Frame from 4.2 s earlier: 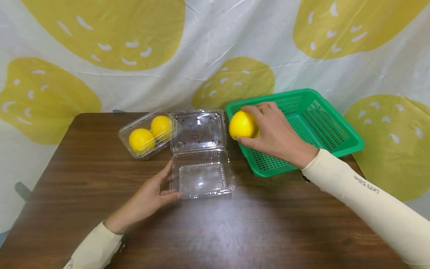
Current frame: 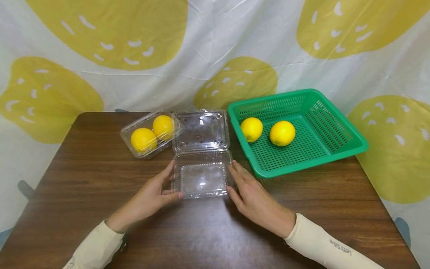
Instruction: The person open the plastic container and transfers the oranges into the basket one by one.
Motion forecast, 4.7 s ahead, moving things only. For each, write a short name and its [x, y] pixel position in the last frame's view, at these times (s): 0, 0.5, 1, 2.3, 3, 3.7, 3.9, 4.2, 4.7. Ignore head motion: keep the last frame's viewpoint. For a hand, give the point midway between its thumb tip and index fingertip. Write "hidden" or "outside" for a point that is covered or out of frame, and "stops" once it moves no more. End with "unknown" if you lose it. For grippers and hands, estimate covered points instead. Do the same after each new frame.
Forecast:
clear plastic clamshell container: [202, 154] [203, 151] [205, 142] [206, 136] stops
clear plastic clamshell container: [151, 134] [151, 134] [151, 134] [151, 133] [150, 132] [140, 147] [139, 153] [140, 164] [153, 181]
yellow orange: [143, 140] [143, 140] [143, 140] [144, 138] [143, 139] [135, 156] [133, 162] [132, 172] [143, 186]
yellow orange: [163, 127] [163, 127] [163, 127] [163, 126] [162, 127] [152, 141] [151, 148] [153, 159] [167, 176]
left hand: [183, 175] [185, 171] [188, 162] [164, 143] [160, 140] [150, 156] [149, 163] [147, 174] [155, 192]
right hand: [230, 174] [232, 171] [233, 162] [235, 158] [238, 161] [239, 167] [237, 168] [235, 170] [226, 179]

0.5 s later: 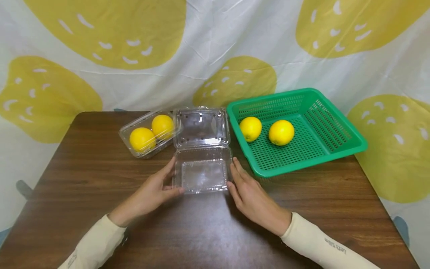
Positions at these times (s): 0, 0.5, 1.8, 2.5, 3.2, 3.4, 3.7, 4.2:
clear plastic clamshell container: [202, 150] [204, 142] [204, 136] stops
clear plastic clamshell container: [150, 133] [150, 133] [149, 132] [149, 132] [139, 147] [137, 153] [139, 164] [152, 181]
yellow orange: [142, 139] [142, 139] [143, 138] [142, 139] [133, 155] [131, 162] [131, 172] [141, 186]
yellow orange: [163, 126] [163, 126] [161, 125] [161, 127] [151, 141] [150, 148] [152, 159] [166, 176]
left hand: [184, 170] [187, 162] [162, 143] [159, 140] [149, 156] [148, 162] [145, 173] [154, 191]
right hand: [231, 170] [232, 162] [234, 158] [237, 160] [238, 166] [236, 168] [234, 170] [225, 179]

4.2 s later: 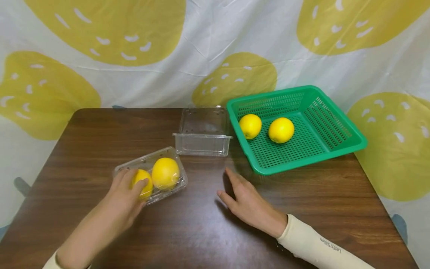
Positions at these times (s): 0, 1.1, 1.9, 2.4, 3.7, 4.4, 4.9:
clear plastic clamshell container: [151, 179] [187, 195] [203, 188] stops
yellow orange: [140, 184] [173, 197] [190, 188] stops
yellow orange: [165, 173] [201, 193] [217, 186] stops
left hand: [153, 189] [184, 207] [200, 197] [202, 196] [228, 194] [229, 191] [229, 190]
right hand: [225, 176] [215, 197] [229, 189] [230, 186] stops

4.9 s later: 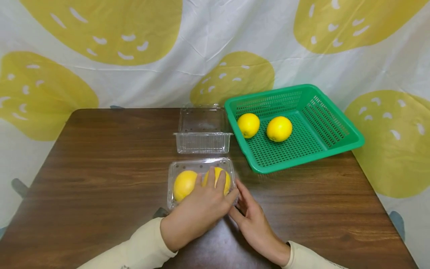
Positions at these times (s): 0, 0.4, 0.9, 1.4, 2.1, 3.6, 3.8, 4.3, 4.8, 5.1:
left hand: [227, 189] [229, 187] [230, 186] [231, 188] [215, 190] [193, 195] [191, 196] [193, 194] [190, 192] [190, 192]

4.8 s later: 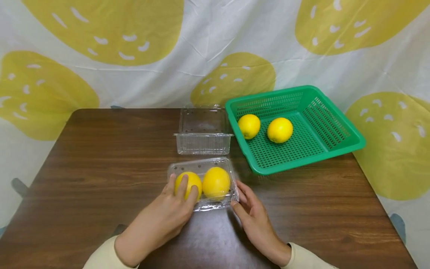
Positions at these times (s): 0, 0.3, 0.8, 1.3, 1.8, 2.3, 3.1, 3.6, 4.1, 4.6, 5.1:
clear plastic clamshell container: [203, 185] [202, 185] [203, 186] [203, 187] [202, 184] [200, 180] [196, 175] stops
left hand: [190, 193] [190, 193] [190, 193] [189, 181] [180, 159] [168, 144] [161, 133] [161, 140] [164, 162] [171, 180] [178, 190]

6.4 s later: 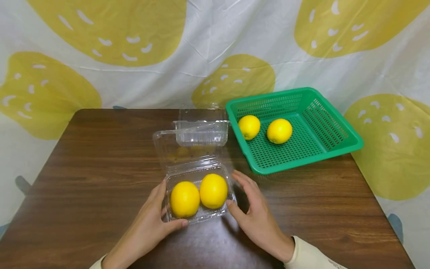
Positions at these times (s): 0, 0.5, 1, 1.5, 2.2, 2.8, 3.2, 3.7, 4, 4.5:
yellow orange: [185, 200] [185, 200] [185, 200] [185, 200] [185, 200] [185, 200] [185, 201] [186, 193] [196, 184] [219, 174]
right hand: [231, 185] [215, 194] [209, 194] [206, 194] [197, 198] [189, 197] [187, 197] [188, 190] [198, 181] [221, 172]

